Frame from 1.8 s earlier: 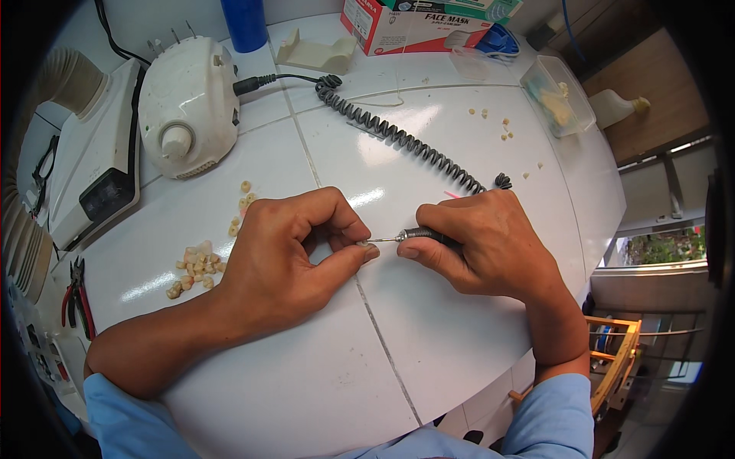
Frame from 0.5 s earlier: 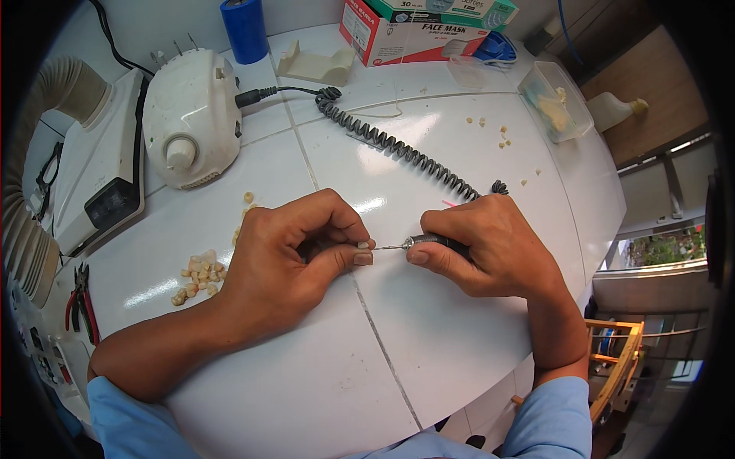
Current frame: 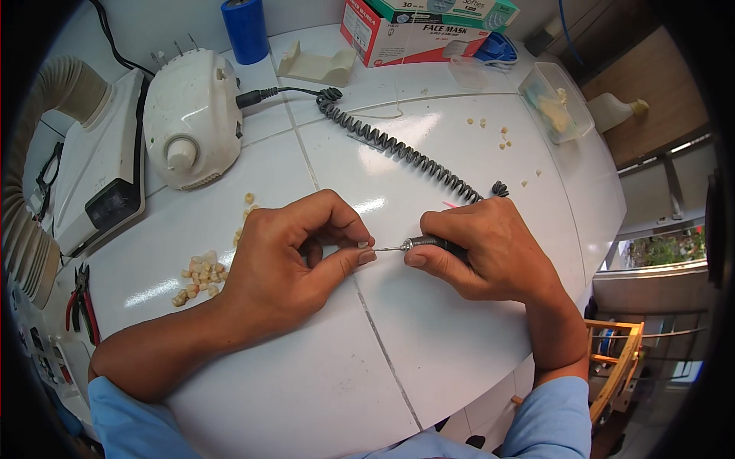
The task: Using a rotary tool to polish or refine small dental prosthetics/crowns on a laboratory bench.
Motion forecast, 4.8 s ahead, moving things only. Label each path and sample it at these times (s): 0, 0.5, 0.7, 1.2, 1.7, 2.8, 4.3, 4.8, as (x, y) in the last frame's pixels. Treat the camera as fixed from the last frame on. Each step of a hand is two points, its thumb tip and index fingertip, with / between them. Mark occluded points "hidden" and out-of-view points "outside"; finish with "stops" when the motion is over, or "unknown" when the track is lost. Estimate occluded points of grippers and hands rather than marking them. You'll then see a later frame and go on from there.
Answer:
left hand: (355, 257)/(351, 245) (363, 261)/(350, 252) (364, 261)/(352, 252) stops

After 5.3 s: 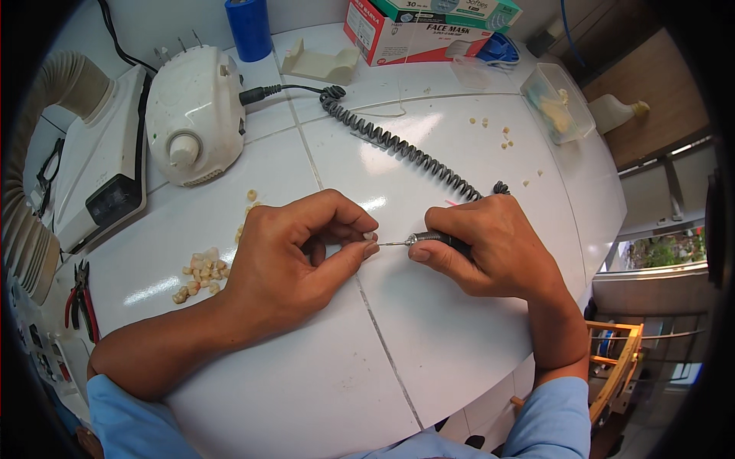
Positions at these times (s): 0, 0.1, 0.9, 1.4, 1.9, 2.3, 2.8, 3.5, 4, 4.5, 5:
small white dental crown: (370, 236) (367, 239) (370, 245) (369, 243) (370, 241) (360, 234) (363, 236) (370, 254) stops
left hand: (359, 249)/(359, 233) (359, 251)/(359, 238) (362, 259)/(359, 247) (359, 251)/(360, 242) (354, 252)/(355, 243) (349, 241)/(358, 231) (359, 246)/(364, 233) (368, 264)/(359, 251) (373, 269)/(362, 254) stops
right hand: (409, 254)/(449, 250) (409, 254)/(449, 250) (409, 256)/(449, 248) (406, 253)/(445, 248) (406, 252)/(446, 247) (415, 254)/(452, 250) (413, 256)/(451, 250) (405, 261)/(447, 252) (401, 267)/(442, 253) stops

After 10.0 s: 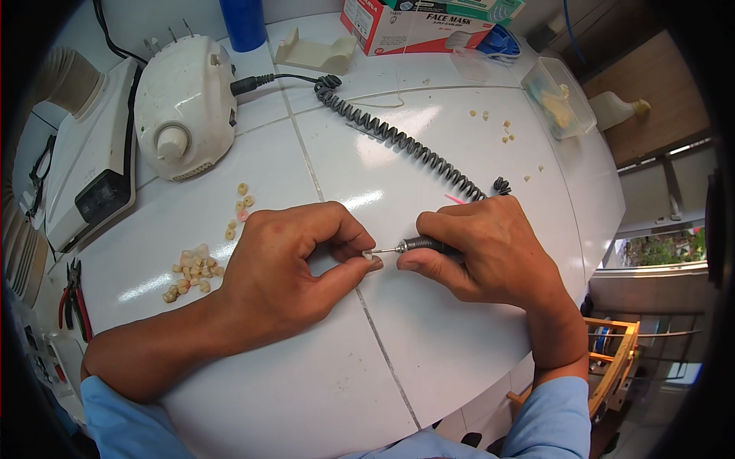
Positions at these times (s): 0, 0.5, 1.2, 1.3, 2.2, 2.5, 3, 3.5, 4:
black rotary handpiece: (428, 243) (427, 242) (428, 243) (428, 243) (436, 239) (435, 234) (441, 238) (449, 234) (440, 244)
small white dental crown: (367, 255) (367, 255) (368, 255) (369, 255) (370, 247) (373, 240) (376, 240) (376, 251) (375, 257)
left hand: (369, 264)/(356, 249) (367, 265)/(356, 250) (365, 266)/(365, 249) (364, 265)/(365, 249) (371, 261)/(364, 243) (372, 253)/(366, 237) (375, 254)/(367, 235) (380, 268)/(366, 247) (380, 272)/(365, 251)
right hand: (398, 263)/(444, 252) (397, 264)/(440, 252) (399, 265)/(442, 251) (399, 265)/(443, 251) (407, 258)/(447, 249) (407, 251)/(445, 245) (409, 257)/(450, 247) (417, 256)/(457, 245) (411, 267)/(453, 251)

